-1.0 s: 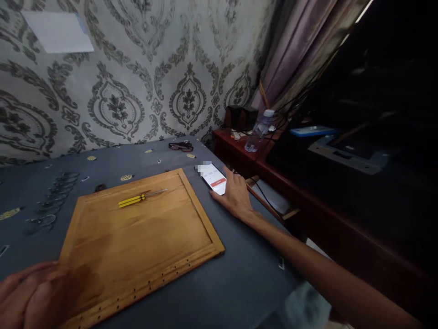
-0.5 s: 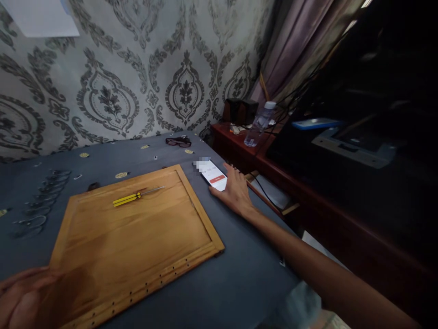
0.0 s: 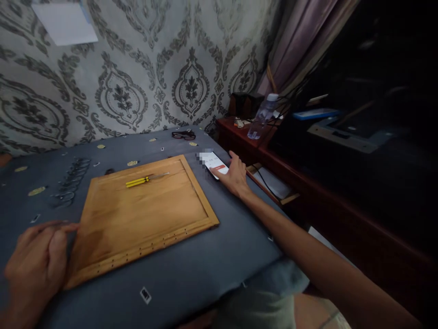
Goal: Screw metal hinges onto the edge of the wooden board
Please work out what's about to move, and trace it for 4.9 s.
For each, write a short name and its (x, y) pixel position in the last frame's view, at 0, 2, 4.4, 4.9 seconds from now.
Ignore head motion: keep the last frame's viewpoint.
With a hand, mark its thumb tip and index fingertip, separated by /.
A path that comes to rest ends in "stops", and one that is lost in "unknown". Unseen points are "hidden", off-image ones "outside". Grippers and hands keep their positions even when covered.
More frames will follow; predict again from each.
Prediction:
right hand: (218, 164)/(225, 156) (261, 316)/(267, 313) (149, 193)/(155, 195) (112, 229)/(120, 226)

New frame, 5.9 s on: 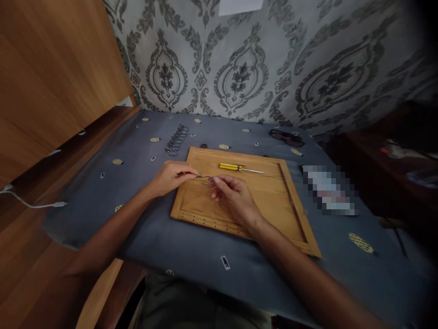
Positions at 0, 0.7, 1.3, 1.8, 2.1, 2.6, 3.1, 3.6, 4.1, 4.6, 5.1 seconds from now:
silver metal hinge: (204, 178) (175, 164) (204, 221) (183, 215) (181, 218) (182, 218) stops
left hand: (194, 175)/(197, 176) (169, 162)/(172, 160) (175, 176)/(180, 175) (188, 204)/(180, 210) unknown
right hand: (209, 178)/(206, 176) (172, 164)/(173, 160) (208, 225)/(205, 230) (186, 229)/(187, 226) (178, 232)/(177, 229) (177, 228)/(174, 236) (176, 226)/(173, 234) (177, 227)/(174, 235) stops

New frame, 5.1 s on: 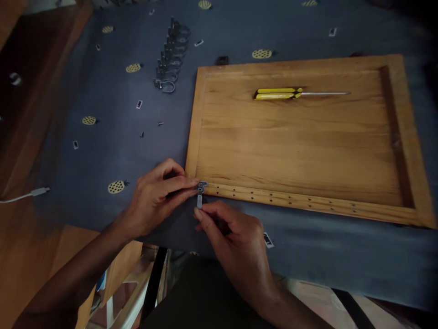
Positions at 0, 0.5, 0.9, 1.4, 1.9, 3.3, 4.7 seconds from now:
right hand: (197, 209)/(195, 221) (198, 209)/(195, 219) (197, 209)/(195, 217) (196, 209)/(194, 219) (197, 208)/(194, 219) (196, 210)/(194, 221) (205, 187)/(205, 189)

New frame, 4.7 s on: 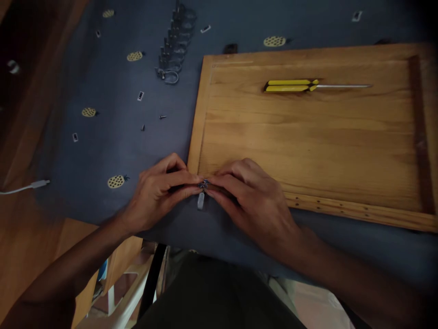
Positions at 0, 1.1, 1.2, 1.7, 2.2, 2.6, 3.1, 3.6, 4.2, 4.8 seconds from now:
left hand: (201, 189)/(204, 180) (202, 188)/(205, 179) (201, 188)/(206, 179) (202, 188)/(204, 181) (191, 182)/(201, 175) (187, 184)/(198, 180) (192, 192)/(201, 180) (202, 210)/(203, 176) stops

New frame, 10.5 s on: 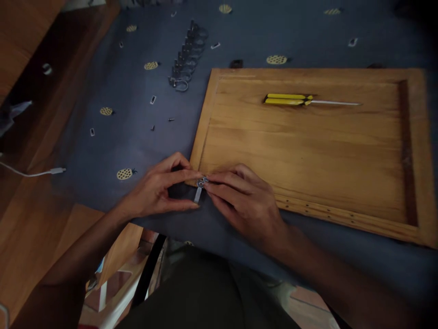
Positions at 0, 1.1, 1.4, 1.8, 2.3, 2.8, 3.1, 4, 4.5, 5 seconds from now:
small dark screw: (171, 120) (196, 142) (204, 149) (199, 181) (198, 181) (198, 182) (199, 182) (198, 182) hidden hidden
right hand: (208, 189)/(200, 191) (158, 118)/(161, 111) (200, 137)/(196, 138) (201, 175)/(199, 174) (205, 177)/(196, 179) (202, 180)/(197, 185) (204, 179)/(200, 178) (206, 183)/(197, 182) (175, 141)/(178, 133) (151, 135)/(151, 125)

